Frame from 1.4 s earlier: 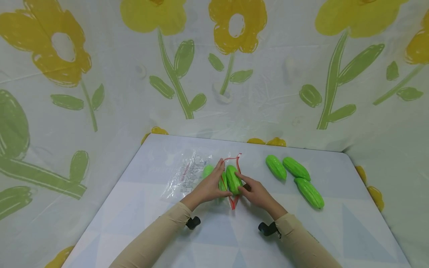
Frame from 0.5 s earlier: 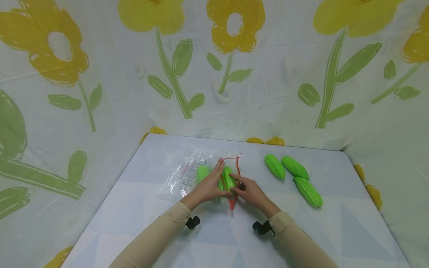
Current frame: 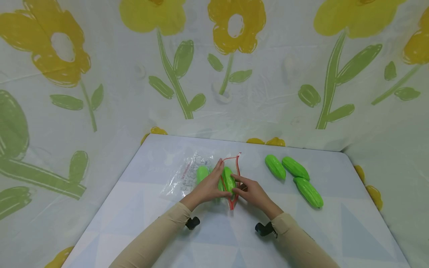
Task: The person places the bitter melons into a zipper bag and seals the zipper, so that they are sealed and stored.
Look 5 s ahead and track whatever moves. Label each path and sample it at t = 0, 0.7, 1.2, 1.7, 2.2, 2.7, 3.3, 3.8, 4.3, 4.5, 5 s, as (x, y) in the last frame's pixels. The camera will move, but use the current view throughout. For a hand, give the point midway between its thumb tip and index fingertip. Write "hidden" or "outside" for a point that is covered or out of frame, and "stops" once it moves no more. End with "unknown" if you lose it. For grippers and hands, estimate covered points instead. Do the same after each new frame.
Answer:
green bitter melon: (308, 192) (308, 192) (308, 192) (308, 192) (307, 192) (308, 192) (303, 194) (283, 197) (269, 193) stops
right hand: (230, 184) (243, 185) (263, 185) (288, 184) (304, 186) (308, 192) (302, 195) (282, 198) (269, 195) stops

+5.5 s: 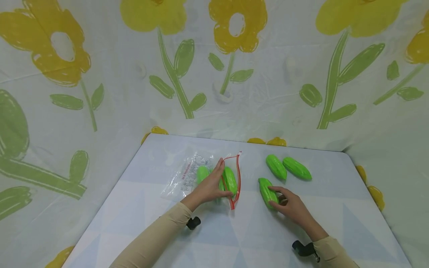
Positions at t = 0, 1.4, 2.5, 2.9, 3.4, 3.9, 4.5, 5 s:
green bitter melon: (203, 175) (203, 175) (197, 178) (195, 178) (191, 179) stops
green bitter melon: (229, 180) (229, 180) (226, 181) (224, 181) (215, 178) stops
green bitter melon: (268, 194) (247, 183) (238, 182) (235, 182) (229, 183) stops
right hand: (267, 196) (247, 189) (237, 185) (236, 187) (231, 190) (231, 190) (234, 191) (246, 190)

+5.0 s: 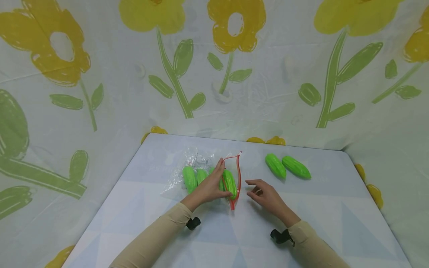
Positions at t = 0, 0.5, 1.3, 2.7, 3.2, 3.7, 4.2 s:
green bitter melon: (276, 166) (276, 166) (275, 165) (272, 180) (270, 187) stops
right hand: (245, 189) (265, 186) (280, 172) (271, 183) (269, 192) stops

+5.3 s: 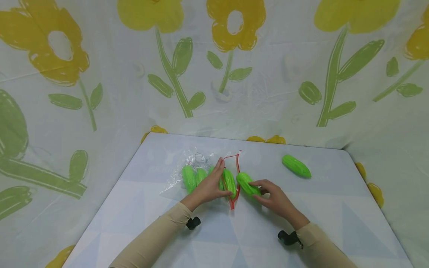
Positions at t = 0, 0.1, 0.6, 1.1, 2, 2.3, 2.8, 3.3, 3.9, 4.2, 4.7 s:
green bitter melon: (189, 178) (189, 178) (189, 178) (186, 178) (183, 178) (182, 177) stops
green bitter melon: (202, 177) (202, 177) (202, 177) (198, 179) (196, 181) (193, 181) stops
green bitter melon: (214, 177) (214, 177) (214, 177) (211, 177) (208, 177) (206, 177) stops
green bitter melon: (249, 185) (247, 185) (244, 185) (241, 188) (235, 184) (232, 185) stops
right hand: (250, 192) (249, 192) (244, 191) (241, 191) (236, 187) (233, 187) (231, 188) (231, 188) (238, 188) (249, 187) (275, 181)

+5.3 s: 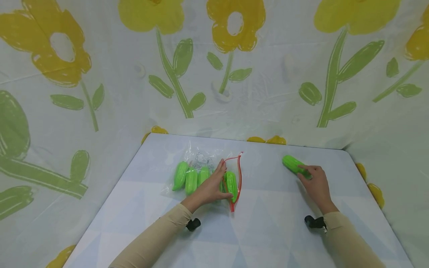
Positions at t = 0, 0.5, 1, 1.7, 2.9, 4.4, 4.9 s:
green bitter melon: (296, 167) (297, 167) (295, 167) (286, 180) (266, 187) (240, 174) (238, 172)
right hand: (298, 172) (301, 168) (298, 171) (288, 184) (269, 194) (244, 178) (240, 175)

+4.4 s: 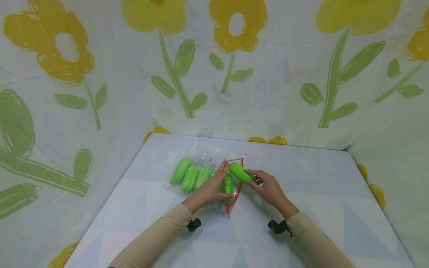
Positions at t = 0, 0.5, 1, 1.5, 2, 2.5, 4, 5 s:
green bitter melon: (229, 187) (230, 188) (230, 188) (234, 184) stops
green bitter melon: (241, 173) (239, 172) (237, 172) (230, 168) (228, 168) (228, 167) (221, 166) (219, 165)
right hand: (245, 178) (241, 174) (243, 176) (238, 172) (242, 174) (241, 175) (245, 184) (243, 182)

